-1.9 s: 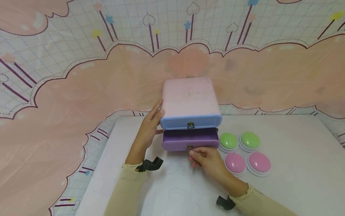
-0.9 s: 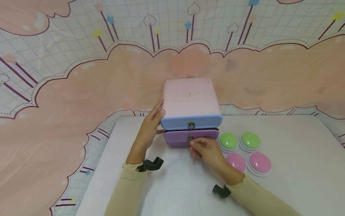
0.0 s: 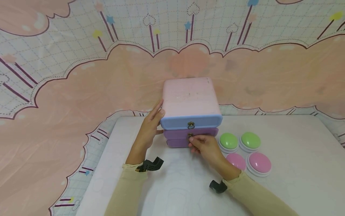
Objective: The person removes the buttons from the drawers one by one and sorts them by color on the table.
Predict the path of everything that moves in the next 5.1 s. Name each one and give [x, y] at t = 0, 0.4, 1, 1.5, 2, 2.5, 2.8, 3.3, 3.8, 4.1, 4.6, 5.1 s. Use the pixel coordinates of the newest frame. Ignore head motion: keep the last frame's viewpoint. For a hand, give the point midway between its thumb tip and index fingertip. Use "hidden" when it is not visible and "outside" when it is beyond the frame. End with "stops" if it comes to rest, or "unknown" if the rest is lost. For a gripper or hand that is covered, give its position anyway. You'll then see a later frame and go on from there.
purple drawer: [191, 143] [191, 143] [191, 143] [191, 143] [191, 143] [191, 145] [191, 146] [192, 148] [192, 151] [192, 153] [193, 157] [193, 157]
right hand: [186, 140] [186, 142] [189, 146] [188, 147] [188, 148] [188, 151] [188, 154] [189, 157] [190, 163] [190, 168] [190, 174] [190, 176]

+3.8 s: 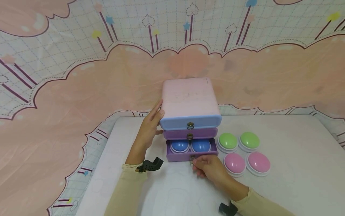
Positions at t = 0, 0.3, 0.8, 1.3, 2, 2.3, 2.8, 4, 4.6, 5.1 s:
blue round button: [201, 146] [201, 146] [201, 146] [201, 146] [201, 146] [201, 146] [201, 146] [201, 155] stops
right hand: [190, 163] [190, 168] [190, 174] [190, 176] [195, 172] [198, 160] [197, 151] [192, 155] [194, 153] [193, 151]

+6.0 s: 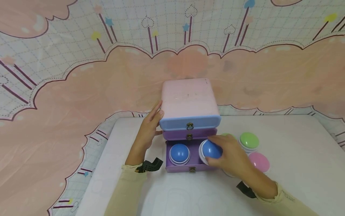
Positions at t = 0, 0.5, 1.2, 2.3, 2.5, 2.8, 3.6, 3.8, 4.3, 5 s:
blue round button: [211, 151] [229, 163] [243, 181] [246, 192] [246, 192] [246, 191] [247, 187] stops
right hand: [203, 148] [219, 160] [230, 177] [233, 190] [233, 190] [232, 188] [232, 183] [225, 173] [191, 160] [171, 154]

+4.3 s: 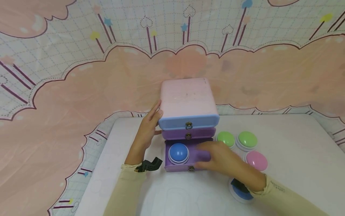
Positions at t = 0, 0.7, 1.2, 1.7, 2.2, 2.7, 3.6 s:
blue round button: [178, 153] [178, 153] [178, 154] [179, 154] [185, 153] [191, 151] [211, 152]
right hand: [190, 159] [171, 153] [169, 152] [170, 153] [176, 151] [182, 149] [202, 148]

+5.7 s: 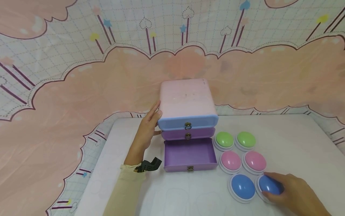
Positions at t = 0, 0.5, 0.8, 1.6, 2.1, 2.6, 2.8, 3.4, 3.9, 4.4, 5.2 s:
right hand: [258, 186] [257, 183] [257, 182] [220, 159] [209, 160] [208, 164] [208, 166] [209, 163] [207, 158] [205, 151] [186, 159]

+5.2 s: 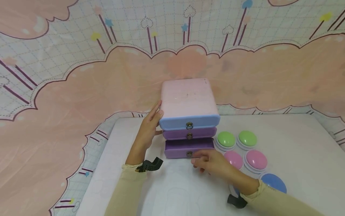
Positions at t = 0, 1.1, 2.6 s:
right hand: [187, 159] [187, 159] [187, 148]

